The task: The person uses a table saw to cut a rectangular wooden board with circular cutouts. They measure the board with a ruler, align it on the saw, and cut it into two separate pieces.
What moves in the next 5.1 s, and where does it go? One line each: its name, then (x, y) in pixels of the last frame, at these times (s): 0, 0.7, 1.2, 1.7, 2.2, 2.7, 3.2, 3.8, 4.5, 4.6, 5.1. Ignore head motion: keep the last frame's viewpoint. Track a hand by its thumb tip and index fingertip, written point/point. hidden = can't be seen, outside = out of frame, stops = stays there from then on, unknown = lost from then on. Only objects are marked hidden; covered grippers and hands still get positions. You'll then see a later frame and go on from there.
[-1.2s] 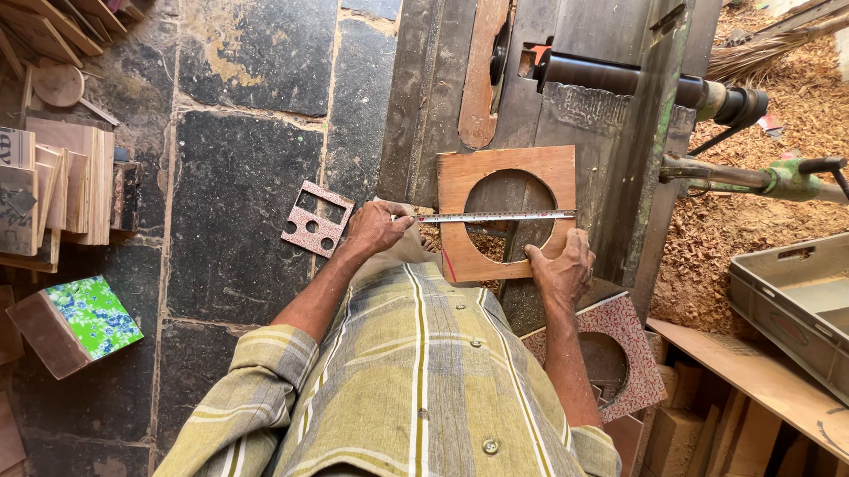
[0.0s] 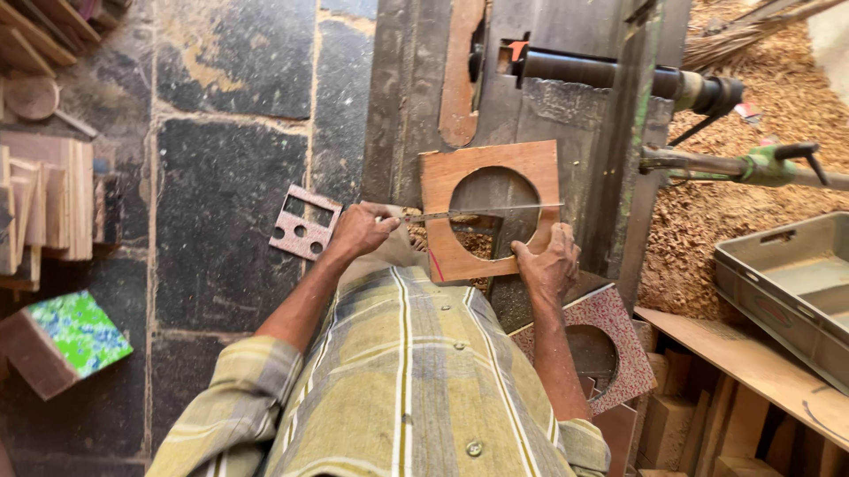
square wooden board with a large circular cutout: (492, 211) (525, 207) (633, 190) (627, 223) (641, 158) (647, 116) (653, 81) (663, 24) outside outside (627, 36)
small blue tape measure: (387, 220) (438, 247) (523, 250) hidden hidden hidden hidden hidden (418, 241) (414, 241) (446, 220)
left hand: (398, 221)/(392, 220) (473, 233)/(477, 228) (538, 271)/(548, 262) (545, 295)/(561, 283) (644, 246)/(614, 258) (662, 199)/(633, 211) (667, 164)/(640, 178) (505, 269)/(488, 267) (419, 262)/(434, 241) (415, 261)/(432, 240) (470, 224)/(471, 218)
right hand: (513, 246)/(554, 225) (476, 275)/(515, 238) (651, 245)/(662, 243) (649, 282)/(659, 283) (660, 212)/(690, 202) (671, 162)/(698, 150) (678, 124)/(694, 116) (704, 60)/(709, 51) outside outside (635, 93)/(643, 89)

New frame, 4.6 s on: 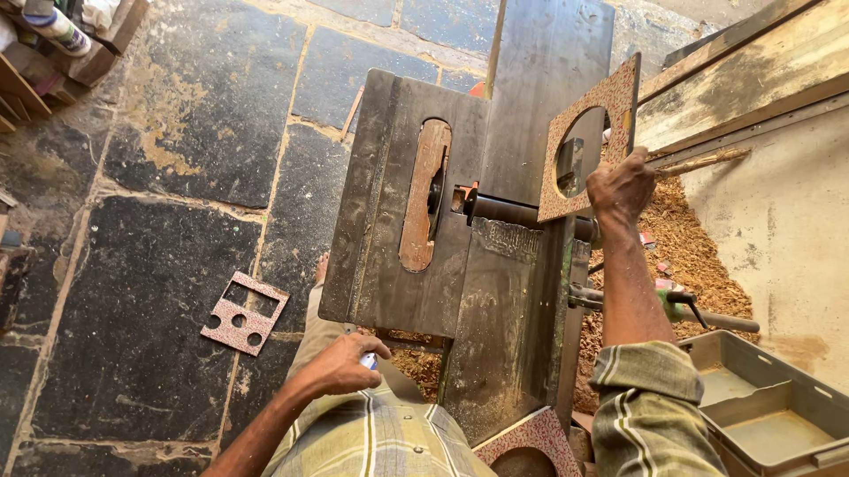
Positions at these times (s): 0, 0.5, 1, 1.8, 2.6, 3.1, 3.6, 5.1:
square wooden board with a large circular cutout: (586, 144) (554, 210) (449, 335) (479, 296) (480, 272) (487, 244) (475, 306) (478, 287)
small blue tape measure: (369, 360) (401, 344) (367, 350) hidden hidden hidden hidden hidden
left hand: (368, 384)/(385, 358) (425, 351)/(425, 340) (403, 332)/(392, 343) (398, 341)/(399, 332) (401, 312)/(403, 316) (405, 281)/(412, 285) (397, 330)/(396, 328) (403, 333)/(397, 333)
right hand: (619, 170)/(630, 156) (562, 253)/(569, 250) (483, 392)/(471, 391) (492, 336)/(489, 334) (490, 312)/(487, 318) (496, 278)/(492, 286) (489, 346)/(485, 349) (480, 332)/(480, 339)

